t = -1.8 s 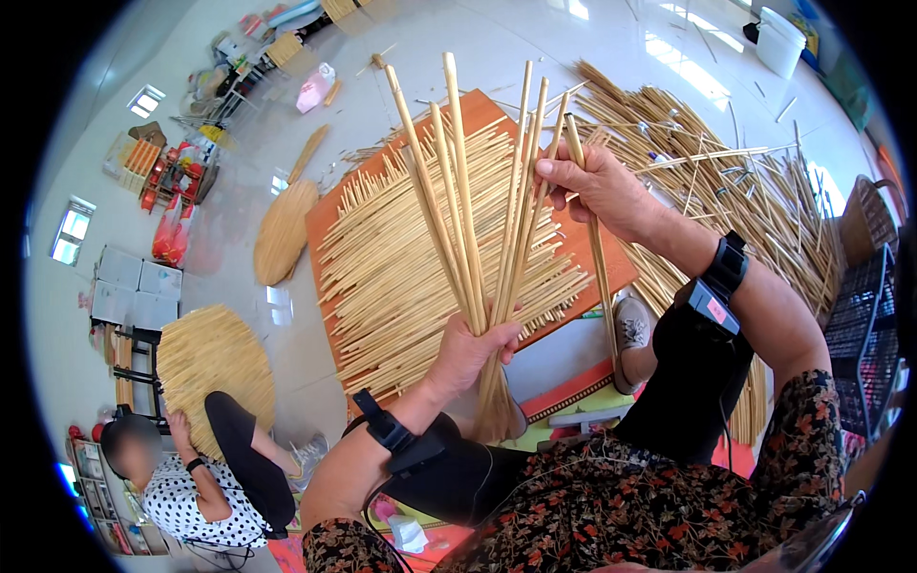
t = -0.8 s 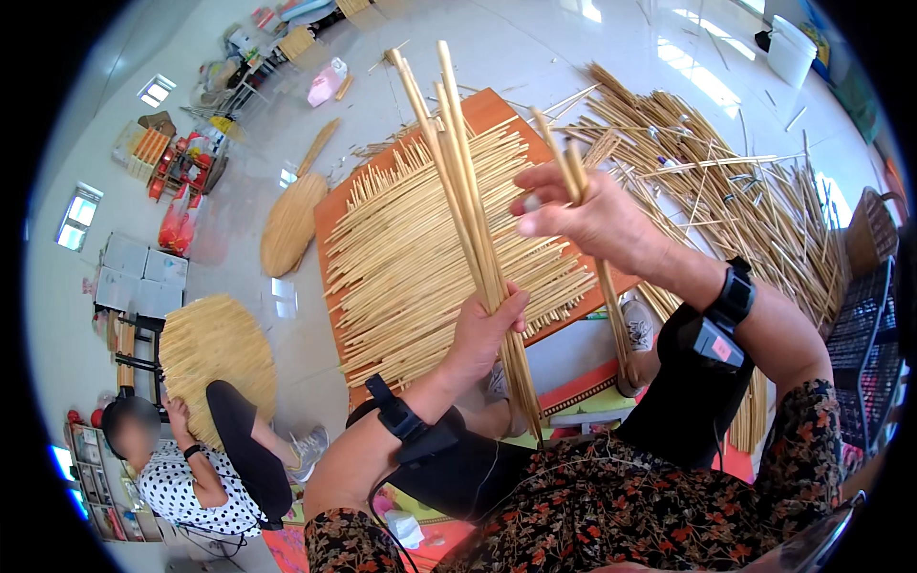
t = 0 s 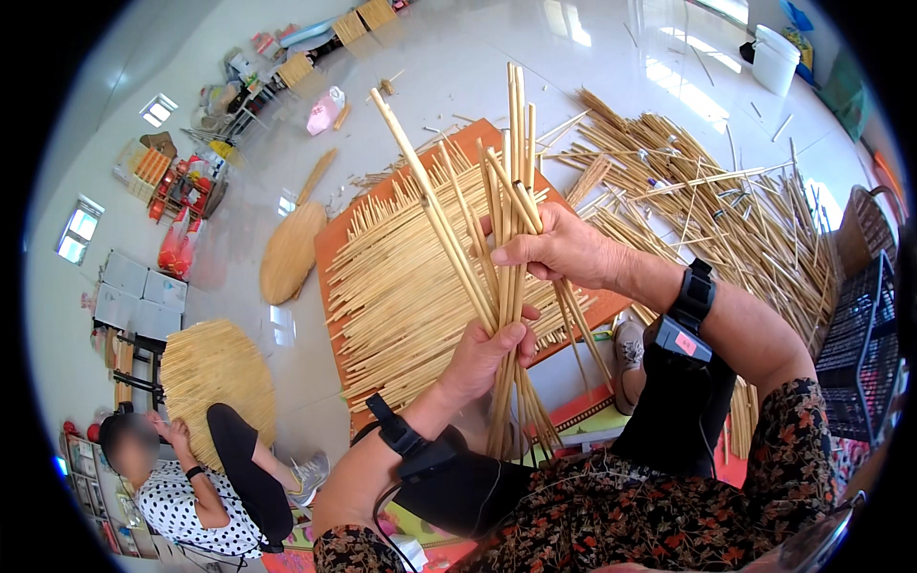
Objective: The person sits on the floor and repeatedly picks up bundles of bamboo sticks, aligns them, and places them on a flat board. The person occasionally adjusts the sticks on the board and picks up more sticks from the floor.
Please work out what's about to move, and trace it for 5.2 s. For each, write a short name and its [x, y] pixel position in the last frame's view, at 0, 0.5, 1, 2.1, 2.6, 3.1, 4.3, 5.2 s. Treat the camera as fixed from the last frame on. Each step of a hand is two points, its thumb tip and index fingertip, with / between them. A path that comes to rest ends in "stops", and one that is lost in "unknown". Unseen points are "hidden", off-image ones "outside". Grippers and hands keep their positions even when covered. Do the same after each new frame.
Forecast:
fanned bundle of bamboo sticks: [499, 272] [487, 273] [486, 272] [499, 275] [500, 277] [513, 283] [475, 273] [493, 278]
bundle of long bamboo sticks: [556, 272] [577, 251] [572, 265] [565, 262] [563, 264] [581, 251] [774, 191] [545, 176]
left hand: [521, 323]/[534, 319] [510, 314]/[524, 311] [510, 308]/[532, 304] [514, 308]/[541, 305] [514, 308]/[544, 304] [529, 329]/[543, 323] [497, 312]/[507, 311] [507, 315]/[534, 308]
right hand: [497, 255]/[487, 244] [530, 195]/[530, 202] [512, 232]/[492, 226] [501, 250]/[504, 256] [498, 254]/[504, 258] [538, 183]/[546, 205] [824, 91]/[818, 97] [491, 206]/[498, 205]

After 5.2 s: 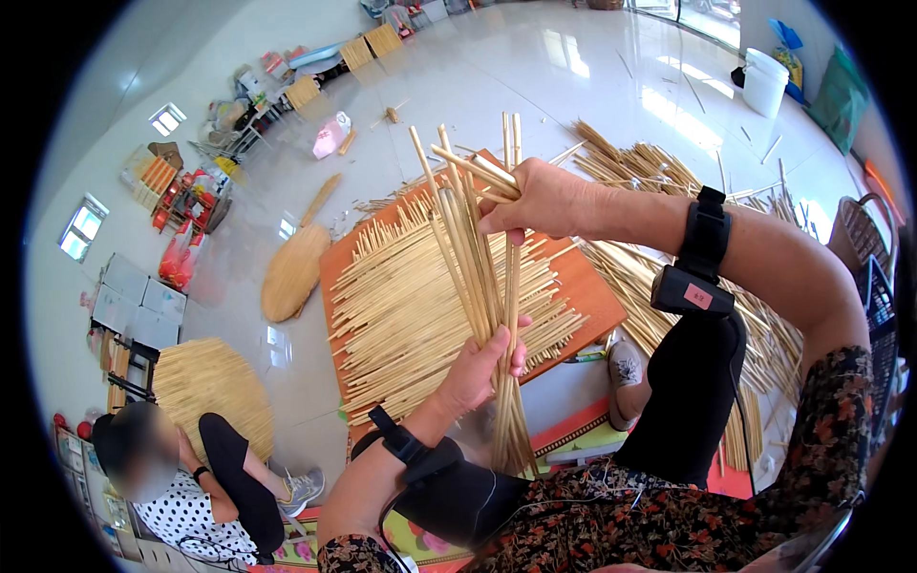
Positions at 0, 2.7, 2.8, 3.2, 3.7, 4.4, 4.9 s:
fanned bundle of bamboo sticks: [490, 294] [474, 341] [479, 343] [473, 349] [462, 344] [458, 340] [438, 343]
bundle of long bamboo sticks: [537, 201] hidden [646, 181] [630, 196] [610, 218] [617, 243] [610, 246]
left hand: [503, 329]/[528, 324] [542, 375]/[539, 383] [546, 380]/[542, 386] [536, 378]/[536, 389] [530, 368]/[527, 375] [525, 367]/[524, 375] [506, 359]/[508, 371]

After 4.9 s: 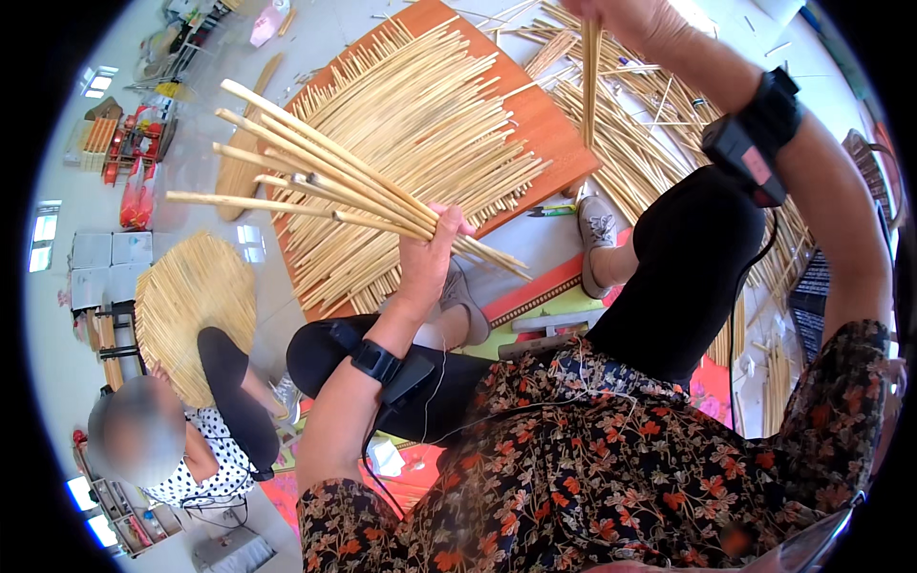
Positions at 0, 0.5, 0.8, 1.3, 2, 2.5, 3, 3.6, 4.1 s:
fanned bundle of bamboo sticks: [372, 196] [390, 181] [393, 191] [396, 190] [399, 180] [415, 169] [437, 167] [414, 146] [425, 146]
bundle of long bamboo sticks: [590, 57] [612, 17] [596, 24] [613, 37] [505, 37] [349, 88] [389, 39] [408, 23] [398, 23]
left hand: [457, 210]/[462, 225] [478, 210]/[482, 223] [472, 217]/[476, 232] [479, 211]/[484, 223] [482, 207]/[484, 232] [494, 205]/[494, 217] [504, 219]/[507, 221] [472, 187]/[486, 199] [483, 192]/[495, 199]

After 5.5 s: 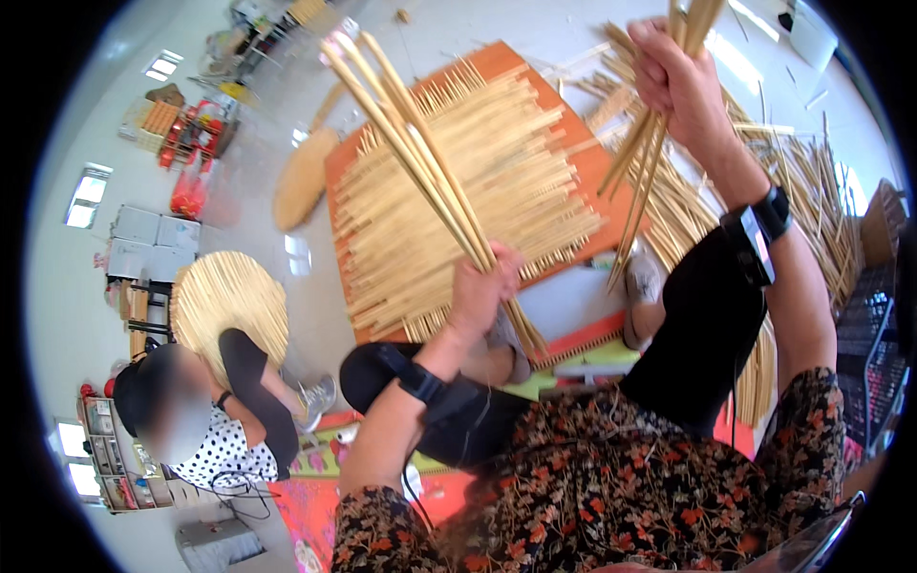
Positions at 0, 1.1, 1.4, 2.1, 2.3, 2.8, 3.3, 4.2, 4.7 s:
fanned bundle of bamboo sticks: [444, 198] [463, 256] [468, 263] [466, 261] [472, 267] [470, 251] [491, 245] [470, 237] [476, 252]
bundle of long bamboo sticks: [666, 93] [642, 117] [628, 105] [511, 155] [494, 169] [549, 120] [684, 106] [729, 133] [688, 109]
left hand: [515, 254]/[512, 268] [552, 286]/[552, 291] [551, 290]/[555, 297] [555, 287]/[559, 294] [557, 286]/[562, 294] [552, 282]/[555, 291] [548, 289]/[544, 293] [524, 271]/[527, 279] [534, 291]/[536, 297]
right hand: [634, 30]/[635, 49] [598, 60]/[603, 77] [580, 69]/[581, 88] [483, 244]/[471, 230] [480, 257]/[469, 240] [497, 168]/[500, 167] [709, 31]/[700, 34] [753, 43]/[734, 49] [662, 58]/[658, 80]

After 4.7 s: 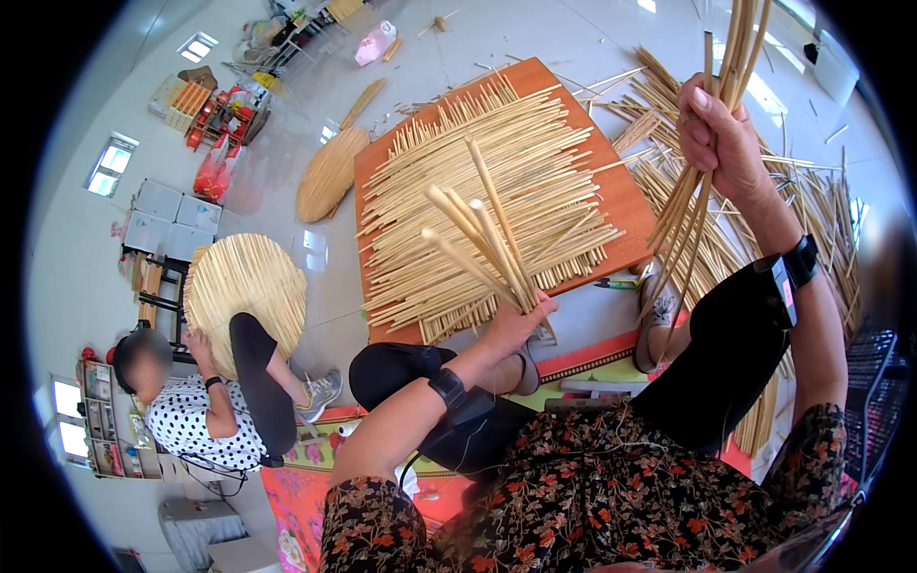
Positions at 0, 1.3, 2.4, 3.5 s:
fanned bundle of bamboo sticks: [499, 261] [510, 238] [538, 229] [577, 224]
bundle of long bamboo sticks: [712, 136] [591, 134] [568, 118] [750, 99]
left hand: [551, 304]/[553, 310] [553, 297]/[555, 316] [553, 288]/[543, 289] [560, 305]/[548, 304]
right hand: [691, 86]/[686, 107] [540, 161]/[539, 167] [532, 158]/[543, 159] unknown

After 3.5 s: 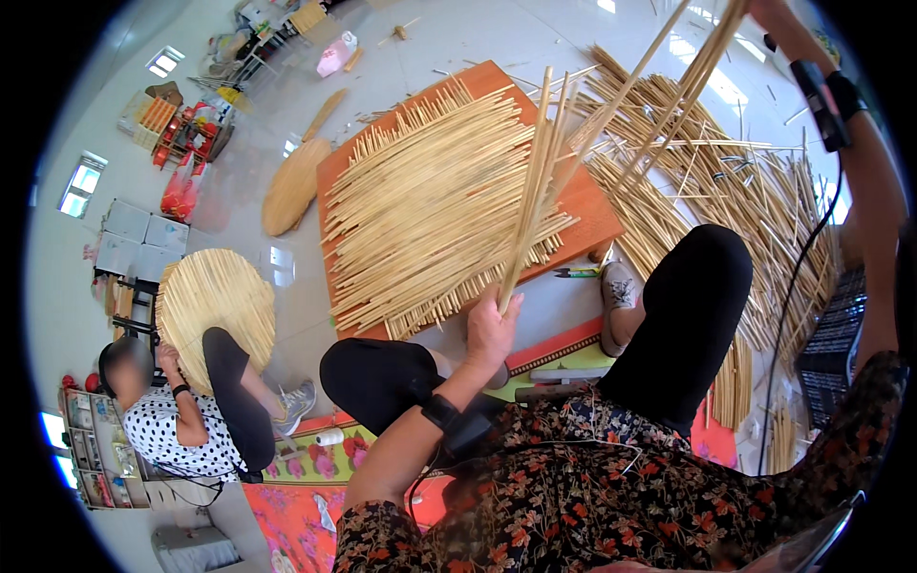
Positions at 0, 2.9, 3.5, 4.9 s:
fanned bundle of bamboo sticks: [530, 215] [413, 545] stops
bundle of long bamboo sticks: [698, 79] [631, 188] [562, 205] [403, 176]
left hand: [519, 296]/[507, 296] [319, 474]/[314, 470] [587, 267]/[572, 222] [419, 163]/[438, 161]
right hand: outside outside [515, 246]/[518, 229] [530, 236]/[535, 209]

